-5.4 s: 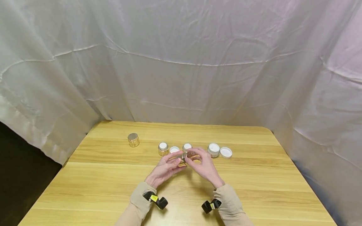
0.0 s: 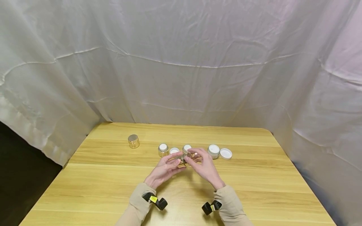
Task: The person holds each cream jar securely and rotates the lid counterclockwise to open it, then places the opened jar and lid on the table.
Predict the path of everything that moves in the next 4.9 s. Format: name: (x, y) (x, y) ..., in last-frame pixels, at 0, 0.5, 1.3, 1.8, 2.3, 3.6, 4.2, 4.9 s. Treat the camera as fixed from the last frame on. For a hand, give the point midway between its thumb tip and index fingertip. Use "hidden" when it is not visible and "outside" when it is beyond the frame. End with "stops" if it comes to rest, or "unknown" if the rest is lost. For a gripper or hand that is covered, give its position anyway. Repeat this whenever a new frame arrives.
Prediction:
gold lid with white lining: (186, 159) (186, 159) (186, 159) (186, 160) (187, 160) (193, 157) (199, 164) (201, 168)
right hand: (187, 154) (186, 157) (186, 156) (186, 156) (186, 156) (193, 154) (200, 163) (202, 168)

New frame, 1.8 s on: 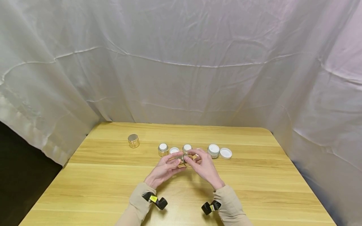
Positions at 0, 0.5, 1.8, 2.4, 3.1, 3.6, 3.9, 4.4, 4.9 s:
small gold cream jar: (180, 161) (181, 161) (183, 160) (184, 159) (182, 159) (181, 162) (183, 163) (186, 164) (188, 166)
gold lid with white lining: (186, 159) (187, 160) (193, 157) (199, 164) (201, 168) stops
left hand: (184, 157) (184, 158) (182, 159) (184, 159) (184, 162) (185, 163) (186, 165) (189, 165) (190, 166)
right hand: (186, 156) (186, 155) (192, 154) (199, 162) (202, 168) (201, 166) (201, 165) (203, 162) (206, 160)

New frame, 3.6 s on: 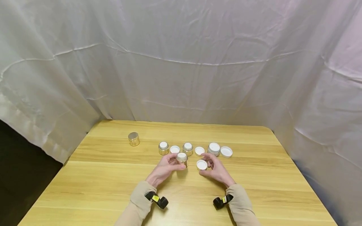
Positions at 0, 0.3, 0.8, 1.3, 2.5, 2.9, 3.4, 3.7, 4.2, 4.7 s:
small gold cream jar: (182, 160) (184, 162) (186, 163) stops
left hand: (185, 162) (187, 163) (189, 164) (190, 164) (130, 141) (131, 139) (133, 140) (134, 140) (134, 139) (139, 135)

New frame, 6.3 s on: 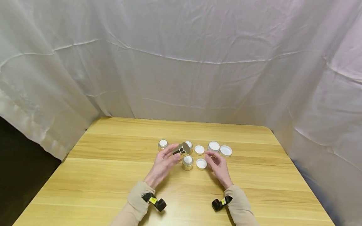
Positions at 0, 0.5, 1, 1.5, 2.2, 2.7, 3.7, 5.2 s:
small gold cream jar: (180, 151) (181, 155) (180, 157) stops
gold lid: (185, 148) (187, 153) (186, 156) stops
left hand: (180, 151) (183, 153) (184, 154) stops
right hand: (206, 155) (192, 150) (188, 151) (187, 152) stops

